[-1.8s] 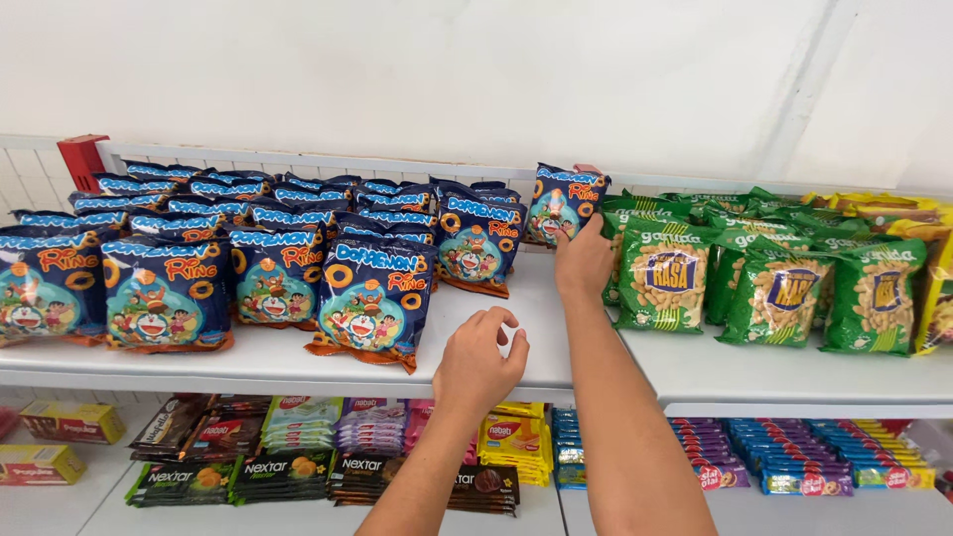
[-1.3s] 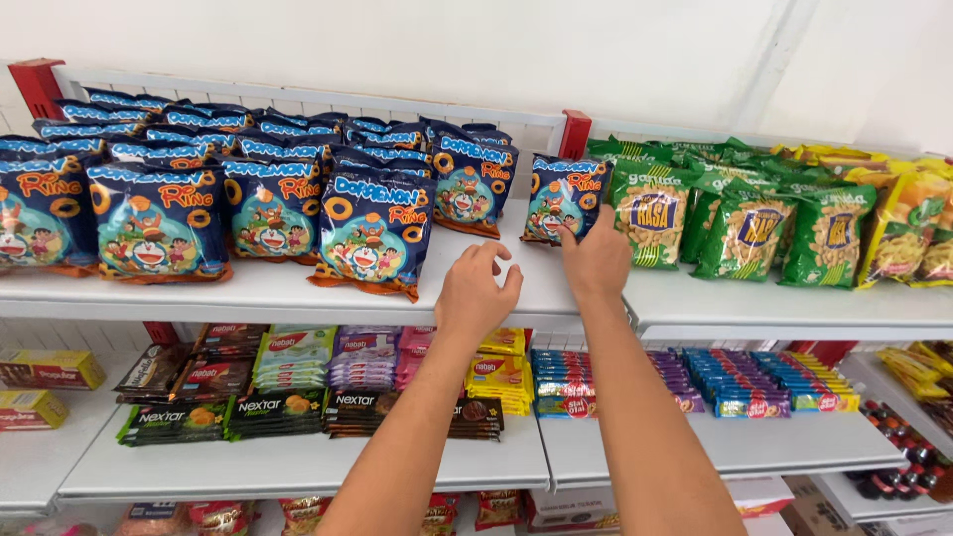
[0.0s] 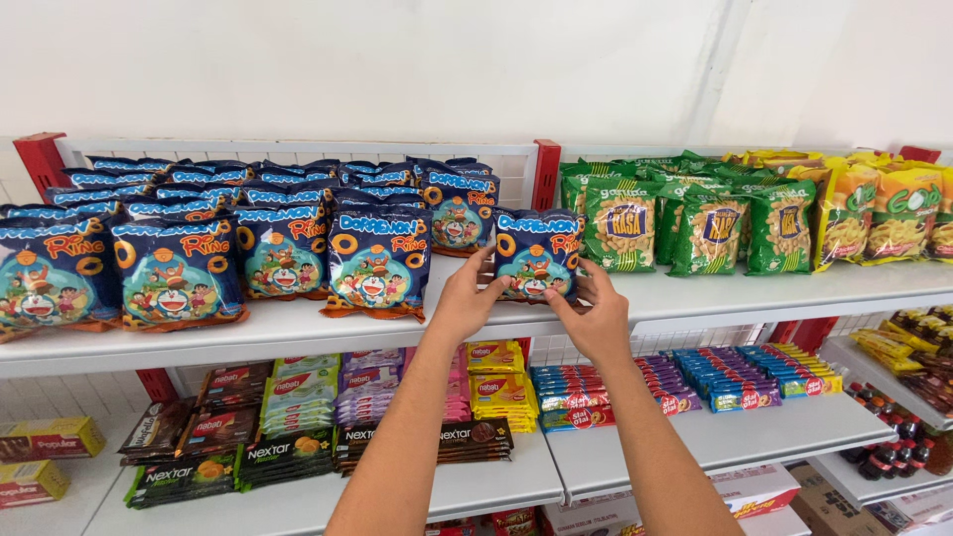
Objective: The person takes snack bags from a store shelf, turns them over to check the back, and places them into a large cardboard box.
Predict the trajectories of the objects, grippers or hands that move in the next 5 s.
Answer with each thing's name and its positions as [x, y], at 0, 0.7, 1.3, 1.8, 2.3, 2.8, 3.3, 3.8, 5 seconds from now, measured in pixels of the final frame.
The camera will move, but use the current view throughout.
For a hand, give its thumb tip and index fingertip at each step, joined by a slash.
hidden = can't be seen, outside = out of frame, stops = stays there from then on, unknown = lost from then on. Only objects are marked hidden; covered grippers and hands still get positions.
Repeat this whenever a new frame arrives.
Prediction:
blue Doraemon Ring snack bag: [538, 256] [535, 261] [527, 260] [531, 261] [529, 258] [519, 256] [667, 323] [797, 479] outside
left hand: [509, 280]/[491, 251] [492, 274]/[493, 252] [495, 274]/[485, 253] [497, 280]/[481, 243] [509, 285]/[485, 248] [516, 288]/[484, 250] [614, 339]/[614, 300] [772, 495]/[752, 429] outside
right hand: [545, 294]/[577, 262] [575, 281]/[577, 266] [568, 275]/[579, 268] [544, 293]/[553, 253] [553, 288]/[560, 253] [556, 277]/[576, 253] [649, 355]/[683, 320] [794, 517]/[818, 489] outside

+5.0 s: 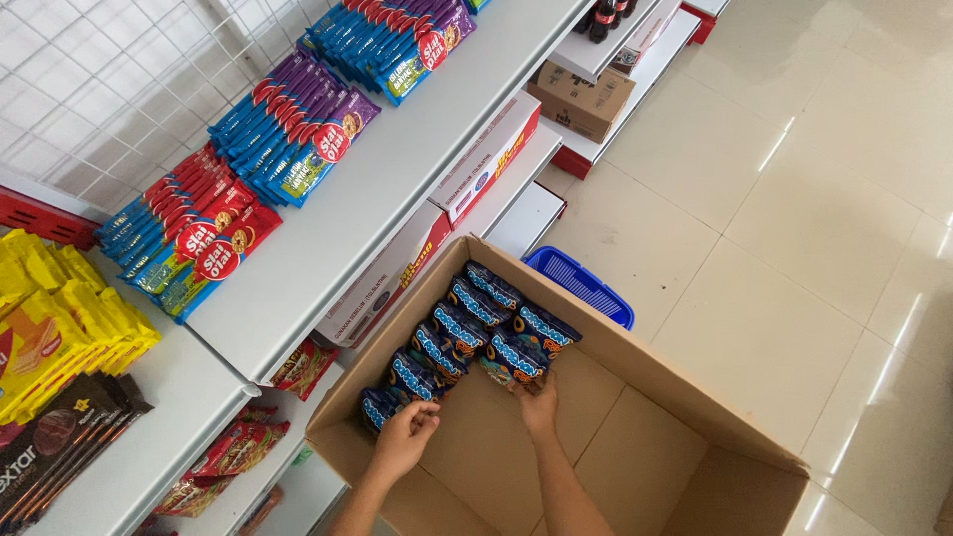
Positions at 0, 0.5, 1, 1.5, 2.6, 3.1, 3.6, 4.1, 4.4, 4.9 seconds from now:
blue Doraemon Ring snack bag: [514, 360] [511, 357] [502, 378] stops
left hand: [436, 419]/[440, 412] [447, 418]/[451, 411] [455, 431]/[459, 423] [297, 500]/[317, 464] unknown
right hand: [511, 379]/[538, 362] [516, 387]/[539, 364] [503, 424]/[500, 419] [326, 389]/[313, 385] unknown

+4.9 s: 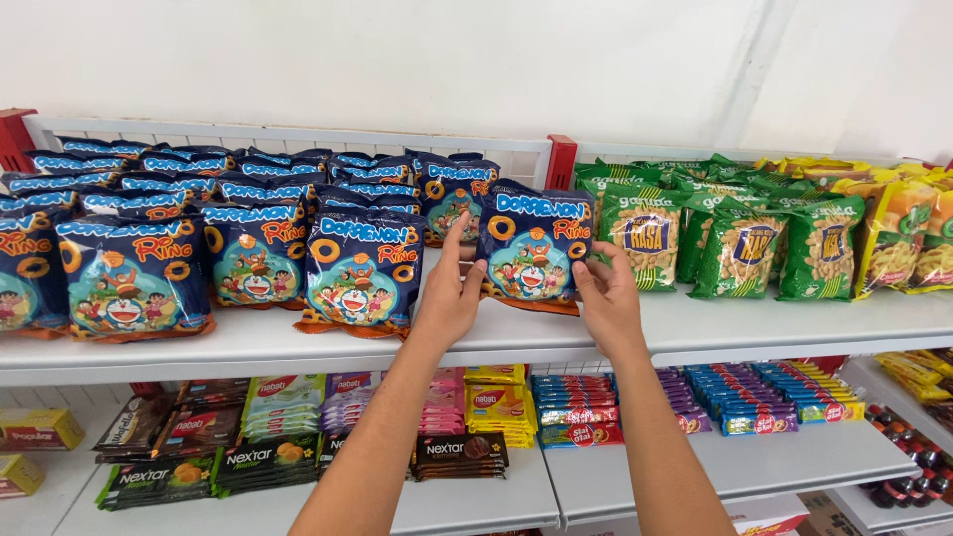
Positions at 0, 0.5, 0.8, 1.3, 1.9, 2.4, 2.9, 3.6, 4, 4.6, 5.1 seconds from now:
blue Doraemon Ring snack bag: [535, 249] [540, 254] [539, 253] [536, 252] [527, 247] [581, 290] [733, 421] outside outside outside outside
left hand: [479, 264]/[465, 215] [504, 283]/[506, 229] [510, 283]/[479, 226] [502, 281]/[475, 221] [498, 286]/[476, 235] [530, 336]/[555, 294] [699, 432]/[689, 364] outside outside outside outside
right hand: [578, 265]/[587, 249] [522, 279]/[555, 253] [568, 272]/[571, 247] [544, 294]/[560, 261] [554, 284]/[585, 274] [546, 328]/[592, 303] [773, 450]/[771, 420] outside outside outside outside

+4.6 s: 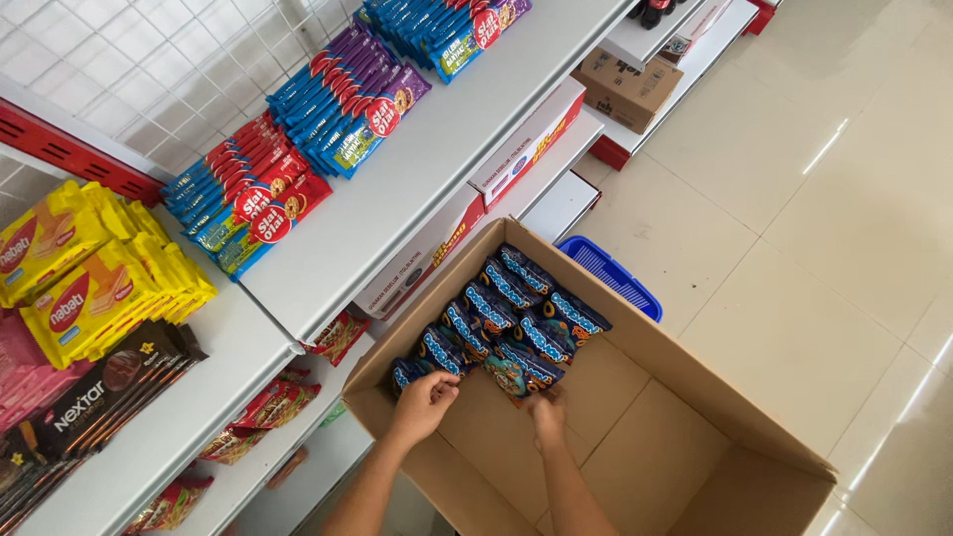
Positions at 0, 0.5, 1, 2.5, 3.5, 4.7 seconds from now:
left hand: [456, 388]/[461, 384] [456, 409]/[463, 400] outside unknown
right hand: [532, 401]/[551, 384] [496, 411]/[491, 410] [288, 377]/[275, 372] outside unknown

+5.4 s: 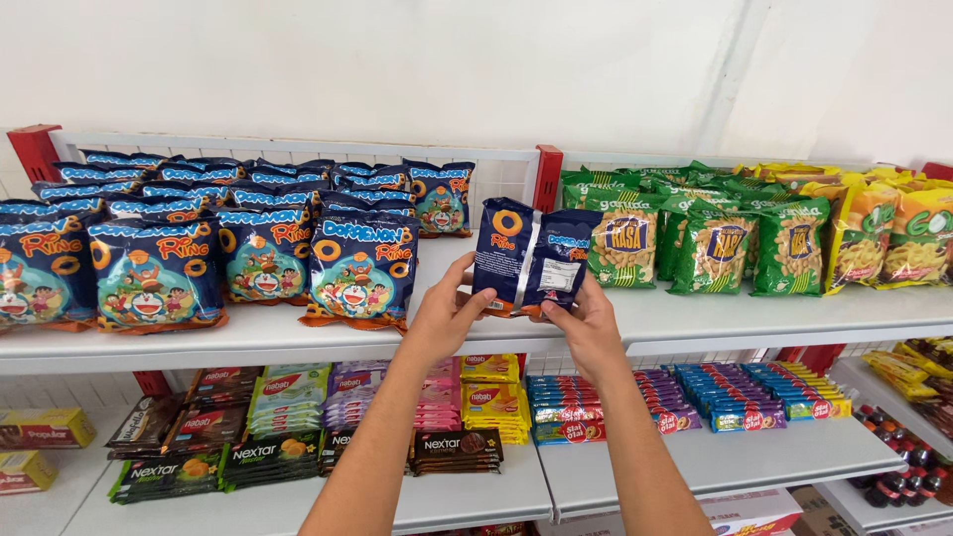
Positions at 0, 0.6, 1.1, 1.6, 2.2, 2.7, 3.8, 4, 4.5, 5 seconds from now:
blue Doraemon Ring snack bag: [533, 261] [528, 259] [653, 325] [797, 486] outside outside outside outside hidden hidden
left hand: [492, 292]/[477, 253] [494, 293]/[477, 257] [617, 426]/[605, 370] [726, 505]/[711, 447] outside outside outside outside [577, 417]/[578, 418] [483, 293]/[484, 296]
right hand: [544, 305]/[561, 258] [539, 304]/[574, 262] [603, 370]/[655, 336] outside/[811, 512] outside outside outside outside [631, 452]/[626, 433] [531, 267]/[530, 246]

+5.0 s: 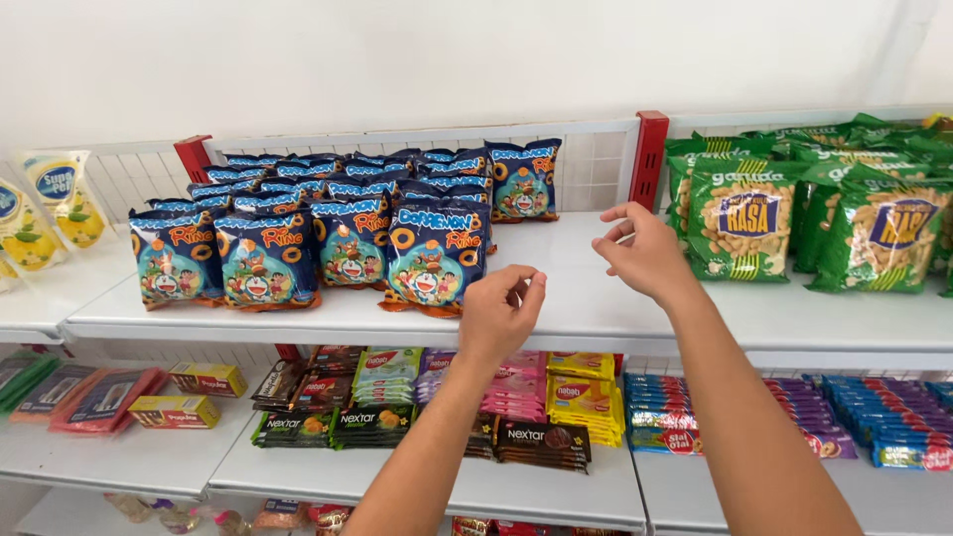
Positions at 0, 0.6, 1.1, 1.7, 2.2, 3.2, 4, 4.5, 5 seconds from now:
blue Doraemon Ring snack bag: [523, 180] [523, 179] [547, 183] [596, 221] [600, 236] [593, 233] [608, 230] [609, 227] [762, 293]
left hand: [541, 278]/[542, 281] [539, 281]/[541, 278] [540, 283]/[540, 279] [556, 272]/[530, 224] [575, 260]/[547, 220] [554, 259]/[542, 222] [560, 268]/[551, 228] [568, 272]/[550, 220] [725, 407]/[725, 353]
right hand: [601, 249]/[603, 225] [528, 201]/[567, 169] [545, 205]/[564, 182] [593, 261]/[624, 222] [614, 273]/[638, 233] [628, 263]/[653, 238] [606, 287]/[636, 227] [609, 278]/[643, 229] [715, 334]/[784, 290]

